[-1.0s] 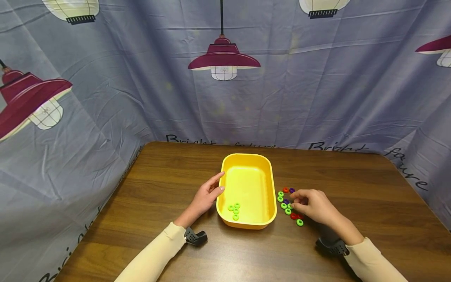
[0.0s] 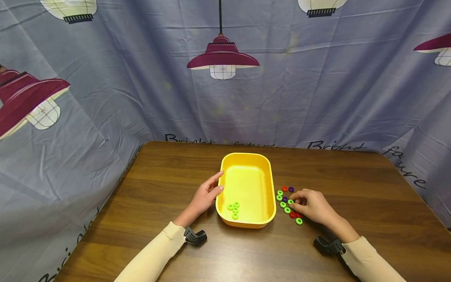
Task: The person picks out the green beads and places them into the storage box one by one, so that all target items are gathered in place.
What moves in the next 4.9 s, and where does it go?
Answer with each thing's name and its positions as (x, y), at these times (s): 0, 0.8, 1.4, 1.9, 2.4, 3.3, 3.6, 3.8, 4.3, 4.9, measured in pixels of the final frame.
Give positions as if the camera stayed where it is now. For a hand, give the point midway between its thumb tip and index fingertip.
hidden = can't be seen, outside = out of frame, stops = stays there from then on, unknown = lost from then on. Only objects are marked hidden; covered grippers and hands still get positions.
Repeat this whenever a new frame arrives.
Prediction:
green ring bead: (290, 201) (293, 196) (278, 184) (256, 182) (243, 190) (239, 197) (239, 201) (241, 202) stops
right hand: (295, 204) (297, 198) (283, 186) (260, 185) (247, 192) (243, 199) (245, 203) (245, 205) stops

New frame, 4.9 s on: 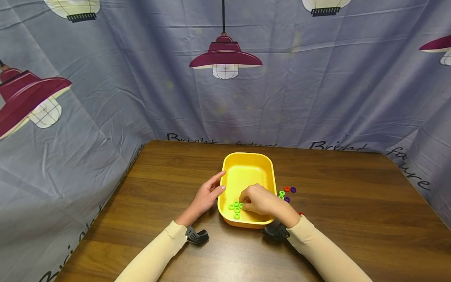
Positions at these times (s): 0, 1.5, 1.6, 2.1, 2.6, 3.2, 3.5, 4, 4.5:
right hand: (248, 207) (284, 186) (288, 189) (297, 202) (308, 217) (309, 225) (308, 224) (306, 223) (304, 224)

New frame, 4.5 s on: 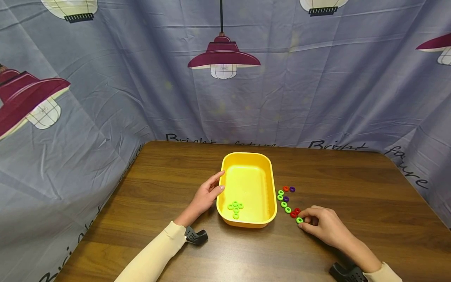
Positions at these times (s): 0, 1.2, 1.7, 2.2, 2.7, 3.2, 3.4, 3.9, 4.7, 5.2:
green ring bead: (300, 220) (294, 199) (276, 187) (254, 188) (243, 190) (238, 195) (238, 195) (240, 196) (242, 200) (240, 202)
right hand: (303, 223) (299, 202) (280, 190) (260, 190) (248, 193) (242, 197) (242, 198) (245, 199) (247, 201) (247, 203)

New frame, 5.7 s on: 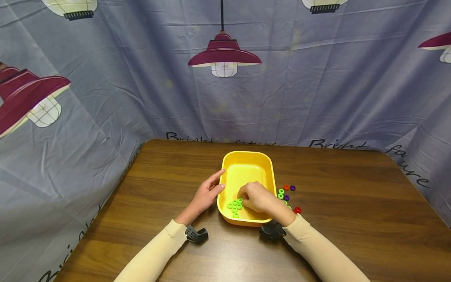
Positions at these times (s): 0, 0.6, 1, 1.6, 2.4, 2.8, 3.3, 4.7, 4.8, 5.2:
right hand: (248, 202) (248, 202) (248, 196) (285, 186) (294, 190) (291, 191) (288, 192) (290, 194) (290, 193) (290, 190)

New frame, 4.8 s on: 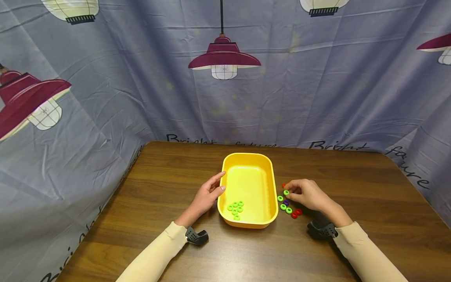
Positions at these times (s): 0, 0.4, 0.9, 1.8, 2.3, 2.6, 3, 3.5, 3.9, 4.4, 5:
green ring bead: (286, 192) (286, 189) (281, 179) (255, 180) (246, 186) (244, 189) (241, 191) (243, 194) (244, 195) (245, 199) (242, 201)
right hand: (291, 195) (290, 192) (286, 182) (260, 183) (250, 189) (248, 191) (244, 194) (247, 196) (249, 197) (251, 200) (248, 203)

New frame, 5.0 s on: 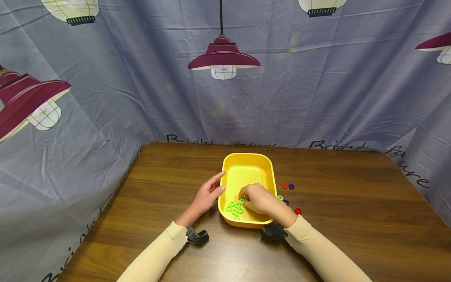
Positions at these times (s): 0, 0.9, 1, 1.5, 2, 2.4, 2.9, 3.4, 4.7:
green ring bead: (280, 197) (280, 197) (280, 197) (280, 197) (280, 197) (280, 197) (280, 197) (280, 198) (282, 186)
right hand: (248, 203) (245, 195) (247, 192) (275, 182) (291, 193) (289, 196) (286, 197) (285, 199) (287, 188)

